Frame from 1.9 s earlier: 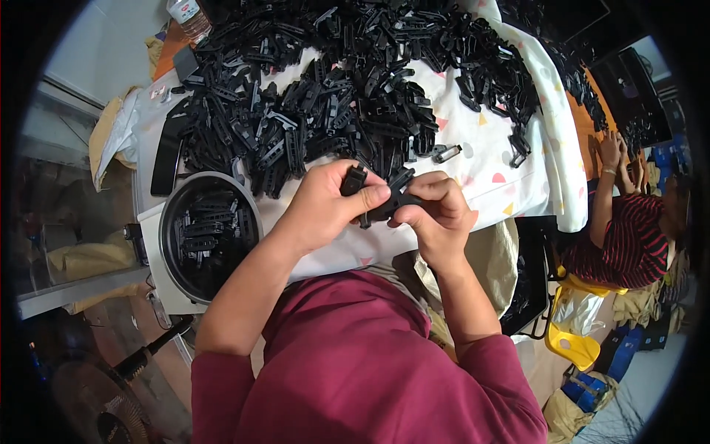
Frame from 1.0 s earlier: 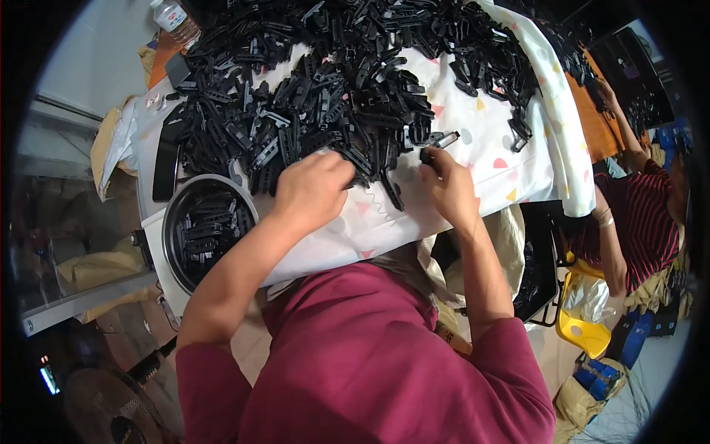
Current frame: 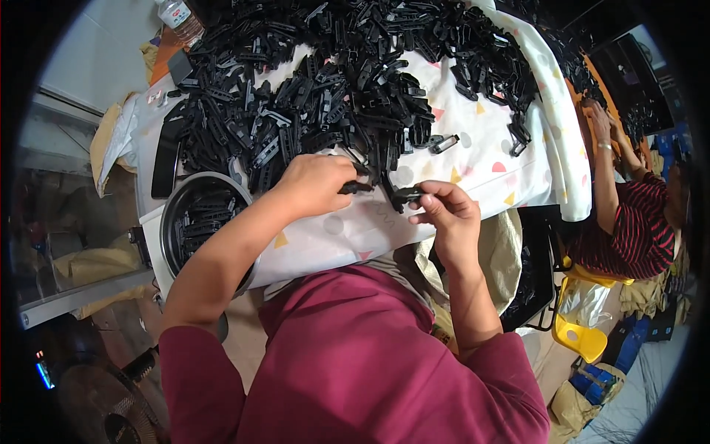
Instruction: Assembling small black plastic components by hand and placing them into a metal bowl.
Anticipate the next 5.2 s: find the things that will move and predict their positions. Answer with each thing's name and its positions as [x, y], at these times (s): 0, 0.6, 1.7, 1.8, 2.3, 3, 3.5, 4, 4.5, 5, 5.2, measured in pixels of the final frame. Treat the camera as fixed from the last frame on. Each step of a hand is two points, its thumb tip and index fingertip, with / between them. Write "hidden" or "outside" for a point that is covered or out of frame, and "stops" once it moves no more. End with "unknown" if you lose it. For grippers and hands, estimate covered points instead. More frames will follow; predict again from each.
bunch of black plastic clips: [354, 188] [346, 209] [356, 224] [312, 225] hidden hidden hidden hidden hidden hidden hidden
small black plastic cover: [408, 194] [369, 224] hidden hidden hidden hidden hidden hidden hidden hidden hidden
black plastic clip assembly: hidden hidden hidden hidden [434, 137] [375, 199] [376, 195] [377, 208] [375, 183] [373, 188] [384, 219]
small black plastic cover: hidden hidden hidden hidden hidden hidden [426, 147] [422, 166] [413, 208] [399, 224] hidden
left hand: [342, 194]/[345, 180] [365, 206]/[363, 202] [343, 241]/[339, 213] [301, 240]/[294, 214] [313, 191]/[312, 176] [370, 217]/[368, 186] [363, 191]/[368, 178] [359, 207]/[378, 202] [379, 192]/[381, 186] [399, 212]/[398, 203] [393, 242]/[398, 202]
right hand: [424, 195]/[420, 184] [383, 224]/[388, 213] [367, 243]/[376, 203] [396, 198]/[401, 166] [429, 149]/[437, 143] [388, 210]/[402, 192] [417, 159]/[427, 137] [434, 172]/[431, 164] [432, 207]/[432, 196] [416, 226]/[422, 219] [409, 229]/[417, 222]

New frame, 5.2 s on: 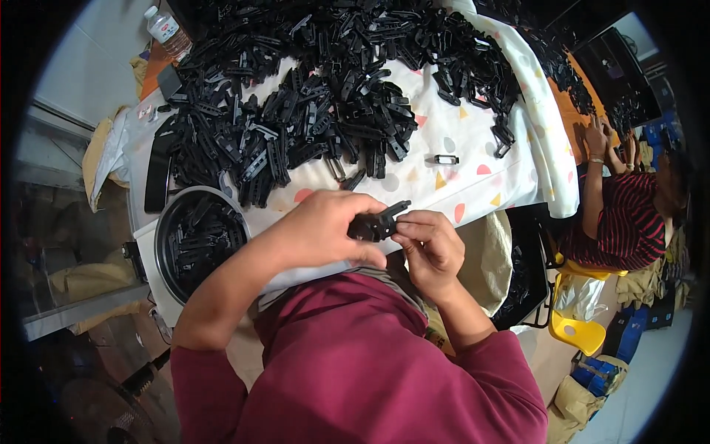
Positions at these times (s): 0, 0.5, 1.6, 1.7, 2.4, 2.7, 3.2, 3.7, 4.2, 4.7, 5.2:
black plastic clip assembly: [371, 225] [314, 177] [358, 211] [361, 212] hidden hidden hidden hidden hidden hidden hidden
long black plastic clip: hidden hidden hidden hidden hidden hidden [335, 181] [342, 227] [324, 186] [334, 179] [348, 170]
small black plastic cover: hidden hidden hidden hidden hidden [406, 152] [407, 175] [348, 242] hidden hidden hidden
small black plastic cover: hidden hidden hidden hidden hidden hidden [411, 158] [411, 158] [411, 158] [411, 158] [384, 196]
left hand: [380, 247]/[383, 209] [336, 196]/[326, 170] [369, 235]/[363, 201] [367, 234]/[361, 201] [244, 248]/[222, 212] [307, 162]/[304, 158] [331, 185]/[325, 180] [353, 260]/[320, 199] [348, 186]/[341, 171] [361, 138]/[368, 121] [384, 186]/[384, 171]
right hand: [395, 234]/[402, 226] [391, 163]/[399, 144] [380, 219]/[387, 201] [377, 221]/[383, 200] [411, 134]/[414, 118] [410, 150]/[415, 147] [421, 182]/[416, 171] [367, 249]/[366, 230] [392, 192]/[397, 174] [414, 168]/[412, 158] [401, 199]/[404, 181]

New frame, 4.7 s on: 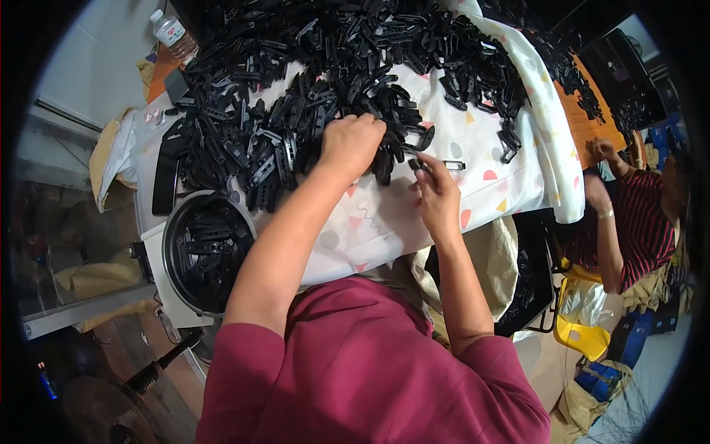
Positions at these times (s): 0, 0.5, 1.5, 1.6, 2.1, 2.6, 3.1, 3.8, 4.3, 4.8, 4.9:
long black plastic clip: [343, 185] [357, 177] [350, 153] [340, 171] [289, 264] [289, 264] hidden hidden [306, 260] hidden hidden
small black plastic cover: [419, 165] [392, 204] hidden hidden hidden hidden hidden hidden hidden hidden hidden
small black plastic cover: hidden hidden [453, 135] [442, 143] [410, 173] [410, 174] [385, 197] [363, 212] hidden hidden hidden
bunch of black plastic clips: hidden hidden hidden hidden hidden [372, 152] [359, 197] [324, 212] [245, 250] [194, 277] [180, 278]
left hand: [370, 144]/[377, 127] [392, 194]/[392, 179] [350, 154]/[345, 143] [338, 175]/[343, 160] [353, 158]/[355, 157] [380, 164]/[390, 142] [390, 217]/[383, 177] [350, 226]/[343, 177] [301, 272]/[293, 252] [194, 272]/[195, 250] [185, 271]/[179, 252]
right hand: [422, 175]/[420, 165] [408, 207]/[412, 190] [450, 143]/[452, 123] [439, 156]/[440, 132] [410, 182]/[412, 172] [418, 183]/[418, 167] [393, 212]/[400, 196] [362, 234]/[379, 204] [335, 180]/[351, 174] [348, 170]/[345, 147] [329, 181]/[328, 158]

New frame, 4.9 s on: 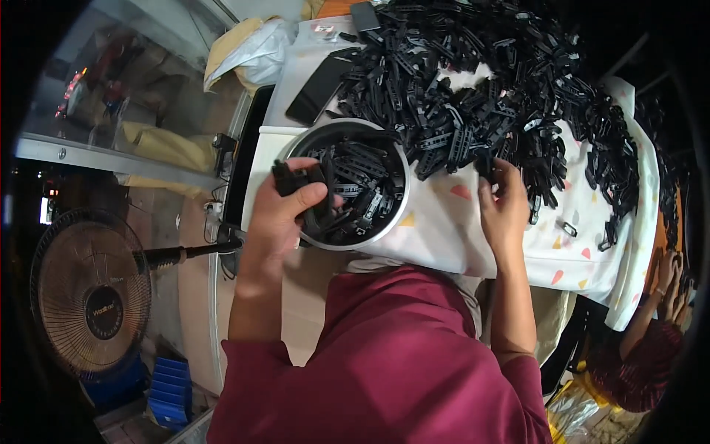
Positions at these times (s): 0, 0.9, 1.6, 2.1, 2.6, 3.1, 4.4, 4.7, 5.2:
black plastic clip assembly: hidden hidden hidden [508, 195] [471, 251] hidden hidden hidden hidden
bunch of black plastic clips: hidden hidden hidden hidden hidden hidden [432, 112] [447, 128] [481, 170]
small black plastic cover: hidden hidden hidden hidden hidden hidden hidden [535, 196] [505, 205]
left hand: [320, 185]/[315, 164] [451, 150]/[439, 143] [445, 152]/[429, 141] [512, 191]/[514, 183] [453, 260]/[469, 239] [433, 142]/[426, 131] [441, 149]/[441, 121] [434, 147]/[420, 127] [491, 190]/[495, 168]
right hand: [483, 183]/[492, 163] [414, 216]/[407, 192] [632, 193]/[630, 185] [516, 213]/[523, 203] [465, 264]/[489, 246] [553, 223]/[560, 208] [536, 198]/[546, 194] [530, 206]/[539, 201] [515, 215]/[516, 193]

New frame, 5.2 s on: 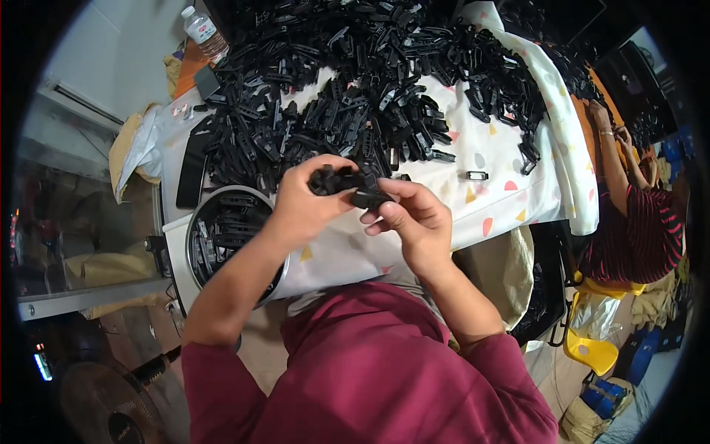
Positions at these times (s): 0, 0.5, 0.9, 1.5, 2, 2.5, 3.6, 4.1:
bunch of black plastic clips: [336, 180] [329, 201] [307, 211] hidden hidden hidden hidden hidden
black plastic clip assembly: hidden hidden hidden [412, 182] [407, 186] [362, 205] [313, 155] [327, 227]
small black plastic cover: hidden hidden hidden [399, 194] [399, 194] hidden [407, 191] [380, 205]
left hand: [355, 193]/[350, 170] [362, 220]/[347, 181] [312, 221]/[312, 190] [309, 214]/[297, 200] [312, 193]/[302, 190] [357, 214]/[360, 187] [334, 165]/[328, 156] [373, 229]/[355, 185]
right hand: [386, 205]/[379, 183] [370, 220]/[377, 187] [357, 227]/[363, 195] [413, 191]/[419, 174] [414, 198]/[410, 177] [379, 215]/[382, 205] [410, 197]/[406, 186] [391, 222]/[397, 208]

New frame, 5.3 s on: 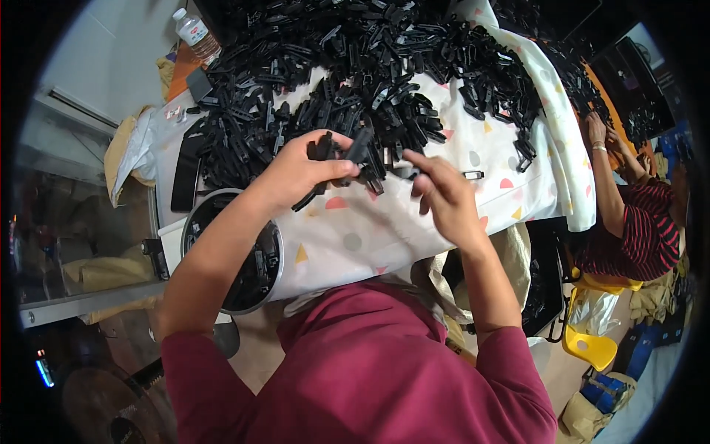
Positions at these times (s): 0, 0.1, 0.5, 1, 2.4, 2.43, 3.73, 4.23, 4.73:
black plastic clip assembly: [323, 150] [333, 168] [358, 201] [245, 250] hidden hidden hidden hidden hidden
small black plastic cover: [404, 172] [388, 192] [381, 205] hidden hidden hidden hidden hidden hidden
black plastic clip assembly: hidden hidden hidden hidden [380, 180] [372, 186] [292, 160] [300, 161] [315, 182]
small black plastic cover: hidden hidden hidden hidden hidden hidden hidden [410, 142] [360, 203]
left hand: [350, 167]/[349, 154] [363, 181]/[365, 167] [377, 223]/[375, 192] [262, 250]/[261, 224] [360, 198]/[365, 175] [363, 202]/[368, 176] [300, 185]/[289, 171] [299, 179]/[296, 174] [343, 189]/[343, 172]
right hand: [416, 178]/[409, 157] [400, 197]/[396, 175] [389, 217]/[401, 197] [402, 183]/[417, 159] [377, 201]/[392, 184] [378, 201]/[394, 180] [339, 193]/[347, 182] [420, 153]/[420, 131] [376, 211]/[379, 187]

